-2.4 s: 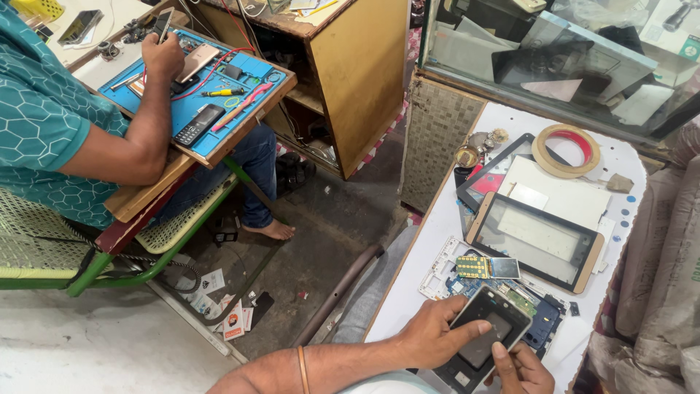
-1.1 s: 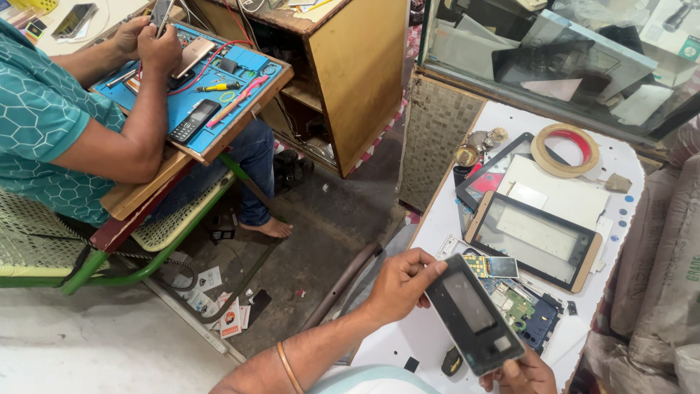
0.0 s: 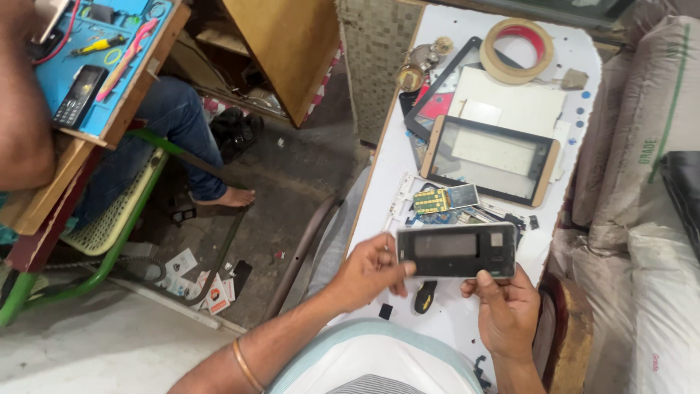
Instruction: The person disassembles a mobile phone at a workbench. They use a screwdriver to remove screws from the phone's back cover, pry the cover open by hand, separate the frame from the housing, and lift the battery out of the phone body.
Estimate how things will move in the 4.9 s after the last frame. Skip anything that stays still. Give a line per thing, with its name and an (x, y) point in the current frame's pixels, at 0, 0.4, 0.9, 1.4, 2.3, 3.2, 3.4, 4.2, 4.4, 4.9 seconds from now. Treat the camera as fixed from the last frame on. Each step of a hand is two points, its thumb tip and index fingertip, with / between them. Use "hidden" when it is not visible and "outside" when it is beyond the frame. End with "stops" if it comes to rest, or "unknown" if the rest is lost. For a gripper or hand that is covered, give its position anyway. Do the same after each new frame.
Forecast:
black and white smartphone body: (456, 252) (452, 271) (445, 256) (441, 253) (430, 254) (433, 252) (433, 253) (450, 243) (449, 244) (450, 236)
left hand: (412, 266)/(408, 256) (433, 295)/(429, 281) (442, 258)/(448, 248) (427, 245)/(433, 260) (412, 208)/(420, 204) (417, 205)/(418, 212) (418, 205)/(427, 205) (427, 229)/(434, 227) (425, 240)/(424, 253) (427, 240)/(427, 250)
right hand: (483, 274)/(483, 262) (484, 265)/(475, 258) (453, 269)/(447, 263) (460, 282)/(452, 278) (449, 288)/(445, 289) (444, 278)/(440, 272) (443, 280)/(439, 273) (455, 274)/(450, 265) stops

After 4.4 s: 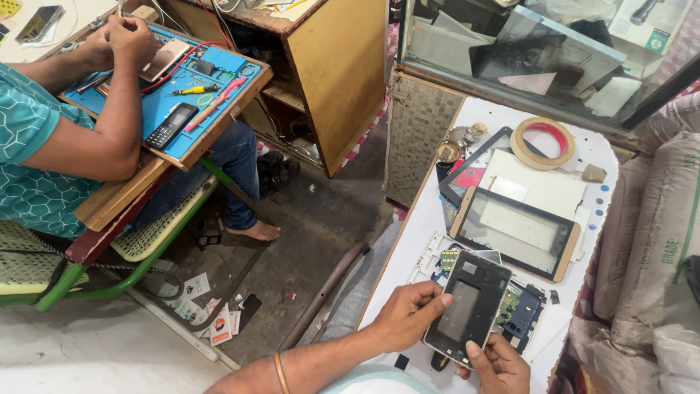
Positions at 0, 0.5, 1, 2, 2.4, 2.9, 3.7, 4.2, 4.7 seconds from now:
black and white smartphone body: (467, 309) (469, 300) (486, 300) (482, 295) (478, 297) (480, 332) (463, 338) (464, 365) (452, 328)
left hand: (446, 299)/(443, 312) (447, 298)/(446, 309) (455, 317)/(437, 336) (451, 317)/(433, 340) (445, 317)/(431, 340) (450, 341)/(432, 354) (460, 291)/(460, 294) (471, 323)/(469, 324) (449, 282)/(453, 284)
right hand: (471, 342)/(466, 333) (473, 341)/(469, 330) (487, 348)/(477, 337) (479, 348)/(479, 324) (474, 349)/(474, 328) (499, 348)/(494, 335) (481, 354)/(478, 341) (506, 348)/(498, 341) (472, 353)/(464, 347)

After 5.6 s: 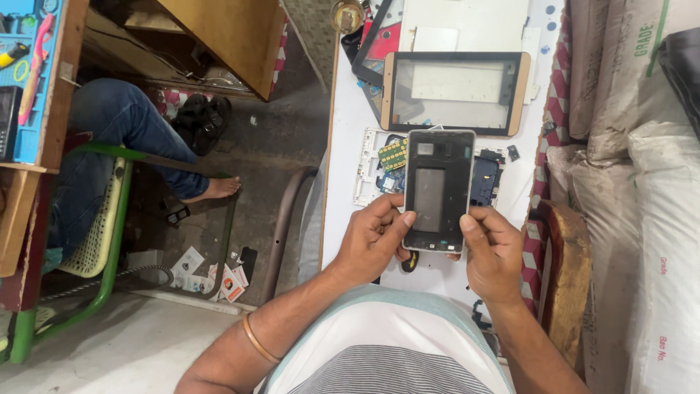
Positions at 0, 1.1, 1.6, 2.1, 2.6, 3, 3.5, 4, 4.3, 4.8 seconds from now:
black and white smartphone body: (437, 192) (425, 176) (423, 172) (434, 177) (416, 201) (418, 208) (455, 246) (429, 228) (422, 224) (420, 228)
left hand: (410, 216)/(417, 207) (415, 221)/(412, 196) (417, 221)/(412, 194) (425, 226)/(418, 190) (385, 165)/(391, 156) (393, 193)/(390, 183) (443, 283)/(439, 259) (411, 243)/(406, 228) (372, 207)/(376, 179) (378, 197)/(379, 202)
right hand: (468, 221)/(456, 216) (478, 221)/(450, 204) (473, 222)/(450, 202) (459, 230)/(455, 209) (455, 245)/(450, 226) (452, 241)/(448, 227) (455, 239)/(447, 221) (449, 243)/(450, 229) (469, 238)/(467, 230) (471, 228)/(466, 225)

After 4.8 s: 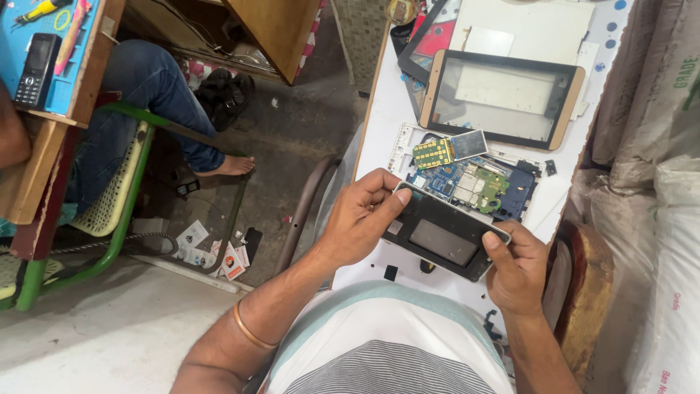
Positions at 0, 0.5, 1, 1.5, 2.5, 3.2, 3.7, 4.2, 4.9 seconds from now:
black and white smartphone body: (441, 231) (439, 243) (436, 257) (445, 208) (451, 212) (456, 212) (448, 202) (438, 191) (441, 190)
left hand: (406, 195)/(405, 199) (419, 213)/(417, 211) (421, 235)/(422, 231) (412, 207)/(417, 203) (428, 229)/(431, 201) (430, 233)/(434, 190) (425, 223)/(426, 189) (418, 214)/(419, 182) (420, 216)/(421, 181)
right hand: (490, 238)/(485, 234) (485, 244)/(480, 245) (479, 250)/(478, 251) (475, 245)/(468, 228) (470, 239)/(468, 221) (478, 236)/(473, 217) (484, 232)/(466, 219) (470, 242)/(460, 215) (465, 248)/(466, 214)

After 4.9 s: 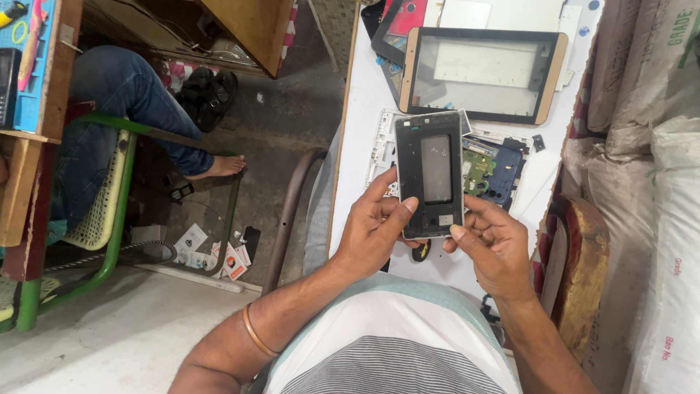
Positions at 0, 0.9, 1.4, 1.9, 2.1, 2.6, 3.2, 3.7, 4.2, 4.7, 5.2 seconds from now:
black and white smartphone body: (430, 175) (425, 187) (438, 219) (432, 232) (433, 232) (424, 189) (420, 206) (427, 226) (436, 212) (439, 217) (435, 209)
left hand: (409, 204)/(408, 167) (396, 170)/(400, 172) (417, 199)/(419, 198) (426, 185)/(432, 177) (433, 187)/(435, 188) (373, 149)/(387, 152) (363, 190)/(375, 187) (376, 237)/(370, 246) (381, 212)/(383, 221) (386, 210)/(381, 221) (373, 206)/(372, 218)
right hand: (458, 232)/(457, 197) (460, 240)/(456, 208) (467, 223)/(461, 214) (461, 231)/(459, 226) (460, 234)/(460, 230) (470, 236)/(460, 220) (481, 218)/(467, 208) (484, 212)/(474, 204) (497, 207)/(488, 200) (498, 203)/(488, 205) (517, 210)/(481, 200)

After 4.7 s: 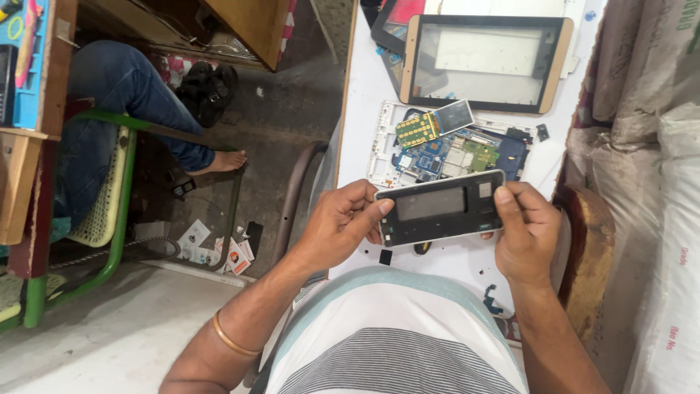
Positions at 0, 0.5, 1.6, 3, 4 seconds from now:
black and white smartphone body: (442, 209) (437, 202) (460, 161) (462, 189) (436, 213)
left hand: (387, 203)/(383, 214) (374, 199)/(374, 211) (415, 215)/(410, 227) (425, 219)/(412, 241) (413, 160)/(406, 184)
right hand: (501, 194)/(491, 196) (520, 202)/(483, 192) (452, 230)/(449, 205) (470, 212)/(465, 200) (452, 237)/(446, 220)

